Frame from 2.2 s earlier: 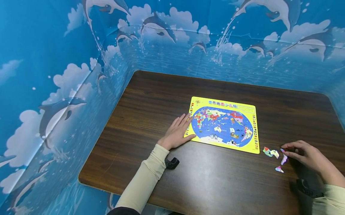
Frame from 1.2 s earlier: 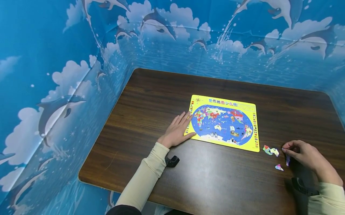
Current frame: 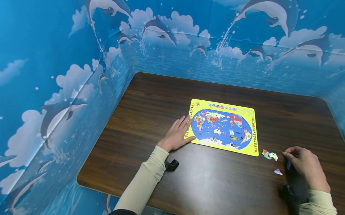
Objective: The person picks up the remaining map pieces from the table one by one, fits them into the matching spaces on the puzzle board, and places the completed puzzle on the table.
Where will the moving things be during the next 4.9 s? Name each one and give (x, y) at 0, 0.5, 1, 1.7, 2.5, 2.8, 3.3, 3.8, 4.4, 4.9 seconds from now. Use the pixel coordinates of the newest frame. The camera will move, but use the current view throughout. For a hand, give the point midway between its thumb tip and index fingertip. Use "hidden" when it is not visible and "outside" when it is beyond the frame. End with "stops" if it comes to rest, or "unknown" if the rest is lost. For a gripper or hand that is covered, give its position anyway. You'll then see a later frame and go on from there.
long thin pink-purple map piece: (289, 164) (285, 160) (285, 159) (243, 136) (245, 138) stops
right hand: (282, 153) (283, 151) (284, 150) (242, 129) (242, 132) (243, 133) (247, 132) (272, 146) (273, 155) (272, 154)

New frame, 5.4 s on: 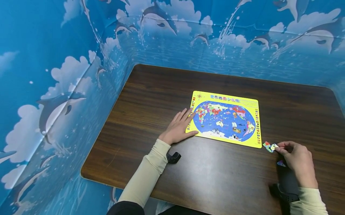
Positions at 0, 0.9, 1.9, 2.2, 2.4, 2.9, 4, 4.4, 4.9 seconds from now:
pale yellow Australia map piece: (274, 147) (260, 135) (220, 124) stops
right hand: (275, 148) (257, 136) (219, 124) (218, 123) (217, 123) (218, 124) (264, 142) stops

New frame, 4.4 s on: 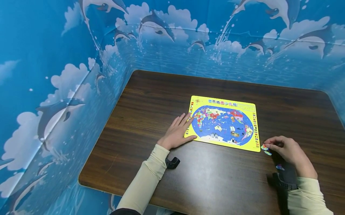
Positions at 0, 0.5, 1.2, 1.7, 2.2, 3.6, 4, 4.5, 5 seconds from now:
orange multicolored map piece: (264, 146) (265, 145) (264, 146) (262, 144) (262, 143) (202, 117) (202, 118) (200, 120) (199, 120)
right hand: (262, 146) (261, 144) (264, 145) (261, 145) (262, 142) (197, 118) stops

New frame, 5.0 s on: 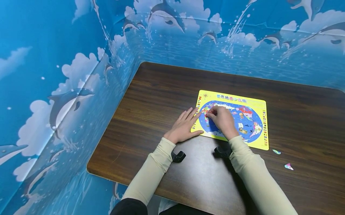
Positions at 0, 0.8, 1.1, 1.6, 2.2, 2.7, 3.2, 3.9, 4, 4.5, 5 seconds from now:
small light green map piece: (277, 152) (277, 152) (277, 152) (277, 152) (277, 152) (277, 145) (277, 144) (275, 145) (275, 145) (274, 145) (276, 141)
right hand: (204, 115) (205, 118) (207, 116) (265, 115) (285, 150) (279, 145) (279, 144) (274, 143) (274, 143) (273, 144) (275, 140)

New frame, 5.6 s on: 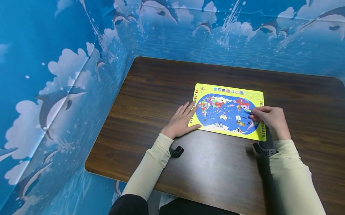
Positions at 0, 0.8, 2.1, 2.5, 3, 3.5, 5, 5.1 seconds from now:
triangular pink and blue map piece: hidden hidden (288, 155) (282, 149) (278, 145) (277, 141) (275, 138) (275, 137)
right hand: (249, 109) (246, 110) (288, 152) (279, 146) (281, 148) (277, 137) (274, 138) (274, 140)

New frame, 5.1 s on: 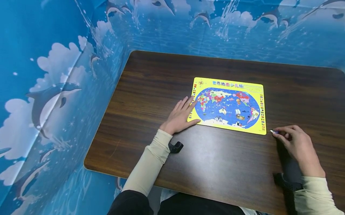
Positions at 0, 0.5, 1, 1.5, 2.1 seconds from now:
triangular pink and blue map piece: (273, 132) (276, 134) (275, 135) (236, 116) hidden
right hand: (272, 134) (276, 134) (277, 133) (235, 114) unknown

